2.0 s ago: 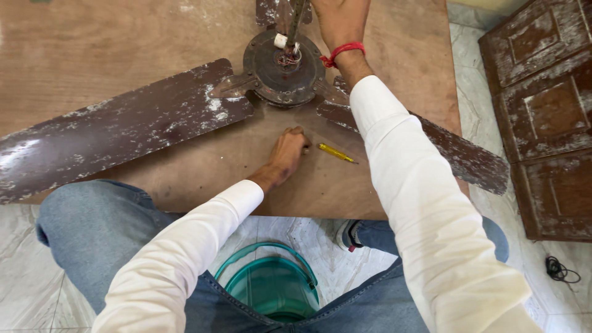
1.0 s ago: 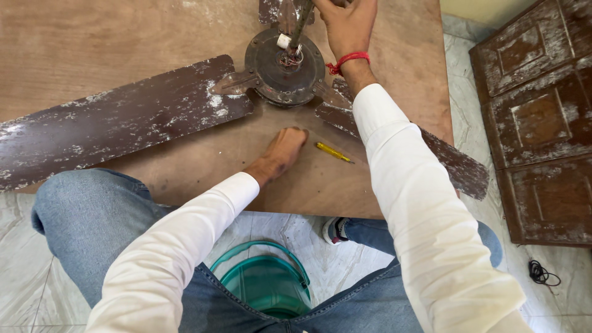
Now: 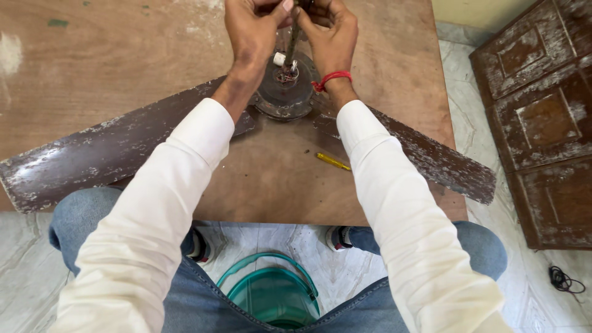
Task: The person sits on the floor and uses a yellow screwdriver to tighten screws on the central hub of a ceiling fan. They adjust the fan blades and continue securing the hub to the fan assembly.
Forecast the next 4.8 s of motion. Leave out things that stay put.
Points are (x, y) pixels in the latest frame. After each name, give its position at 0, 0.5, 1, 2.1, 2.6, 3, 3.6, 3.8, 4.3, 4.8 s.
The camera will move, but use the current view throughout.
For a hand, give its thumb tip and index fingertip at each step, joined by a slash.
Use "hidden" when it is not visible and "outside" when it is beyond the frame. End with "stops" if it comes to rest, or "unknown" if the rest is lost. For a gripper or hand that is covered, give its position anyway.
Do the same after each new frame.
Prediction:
left hand: outside (293, 8)/outside (290, 9)/outside (295, 8)/outside outside stops

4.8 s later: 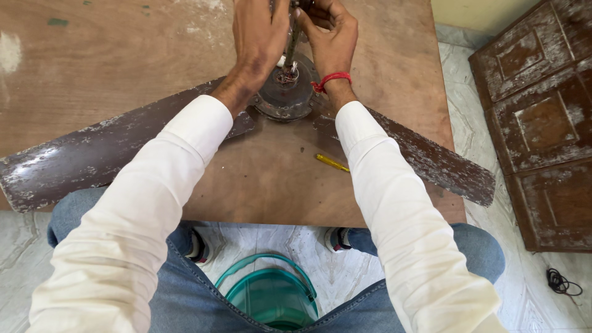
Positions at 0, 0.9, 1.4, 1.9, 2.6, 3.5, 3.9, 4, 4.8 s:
left hand: outside/(280, 0) (294, 0)/outside (291, 3)/outside (291, 3)/outside (289, 9)/outside stops
right hand: (298, 11)/(305, 2) (300, 14)/(304, 1) (310, 2)/outside stops

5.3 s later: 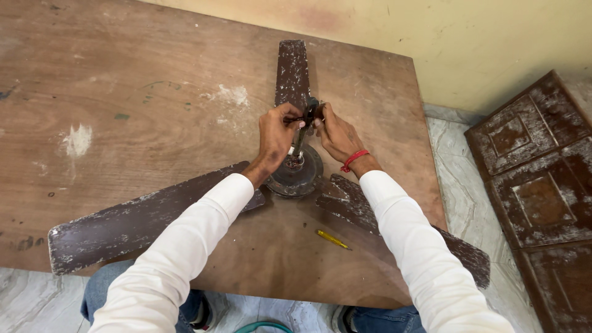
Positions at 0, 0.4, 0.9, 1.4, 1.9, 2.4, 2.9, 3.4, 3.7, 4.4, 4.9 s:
left hand: (302, 121)/(302, 115) (303, 123)/(301, 112) (302, 122)/(301, 114) (302, 123)/(302, 114) (303, 124)/(302, 117) (300, 124)/(299, 121) (300, 122)/(298, 124) (297, 127)/(297, 126) (296, 134)/(296, 126) (296, 128)/(296, 128) (293, 151)/(285, 130)
right hand: (318, 120)/(320, 115) (318, 121)/(320, 115) (318, 121)/(319, 115) (317, 120)/(318, 120) (317, 120)/(319, 122) (315, 121)/(316, 122) (318, 123)/(318, 118) (317, 122)/(316, 121) (318, 124)/(314, 118) (314, 124)/(313, 123) (316, 148)/(317, 143)

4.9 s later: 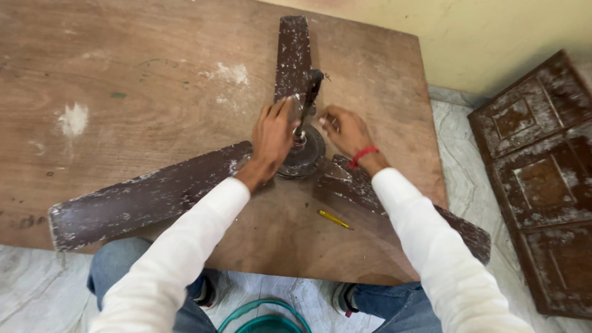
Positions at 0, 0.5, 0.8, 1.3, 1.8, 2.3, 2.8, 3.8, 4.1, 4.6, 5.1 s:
left hand: (296, 124)/(289, 102) (264, 192)/(268, 163) (254, 194)/(267, 171) (247, 191)/(259, 170) (249, 184)/(239, 184) (221, 187)/(221, 192) (216, 178)/(217, 181) (220, 177)/(217, 177) (224, 185)/(223, 187) (230, 190)/(230, 194) (233, 196)/(235, 199)
right hand: (321, 122)/(321, 116) (325, 201)/(326, 196) (331, 203)/(332, 198) (343, 207)/(331, 209) (353, 214)/(340, 216) (358, 206)/(353, 208) (352, 212)/(346, 217) (348, 216)/(339, 216) (356, 211)/(350, 212) (359, 210)/(350, 213) (364, 206)/(356, 207)

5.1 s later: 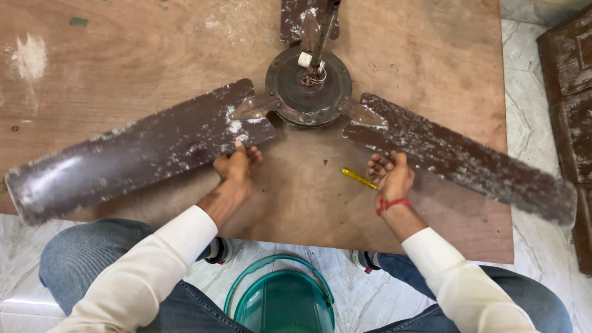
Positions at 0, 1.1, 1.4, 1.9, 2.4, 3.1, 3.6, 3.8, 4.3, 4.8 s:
brown three-blade ceiling fan: (308, 84) (308, 87) (304, 86) (306, 85) (312, 86) (313, 68) stops
left hand: (240, 142)/(242, 145) (245, 147)/(253, 155) (231, 138)/(238, 144) (235, 139)/(242, 142) (244, 142)/(252, 148) (242, 119)/(249, 122) (258, 136)/(261, 138) (245, 122)/(248, 125) (234, 110)/(238, 116) (242, 117)/(244, 118)
right hand: (396, 153)/(386, 154) (400, 153)/(388, 155) (382, 162)/(368, 162) (386, 161)/(368, 162) (394, 158)/(377, 159) (388, 139)/(373, 141) (404, 128)/(395, 132) (394, 142)/(381, 143) (389, 143)/(380, 146) (389, 143)/(382, 146)

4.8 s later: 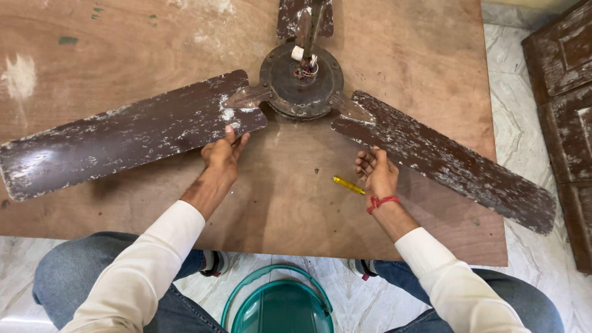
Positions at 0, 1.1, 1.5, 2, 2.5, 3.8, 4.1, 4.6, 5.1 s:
yellow screwdriver: (352, 187) (352, 187) (352, 187) (352, 187) (352, 187) (352, 187) (354, 179) (352, 168) (381, 110)
left hand: (231, 127)/(233, 128) (236, 142)/(246, 149) (235, 144)/(244, 148) (234, 134)/(241, 138) (238, 136)/(245, 139) (247, 137)/(255, 142) (262, 142)/(268, 148) (262, 149)/(263, 116) (244, 142)/(260, 110)
right hand: (377, 148)/(371, 152) (389, 155)/(379, 159) (389, 153)/(379, 157) (387, 150)/(379, 152) (384, 149)/(374, 154) (353, 154)/(354, 153) (343, 179)/(347, 166) (342, 157)/(344, 149) (377, 95)/(382, 80)

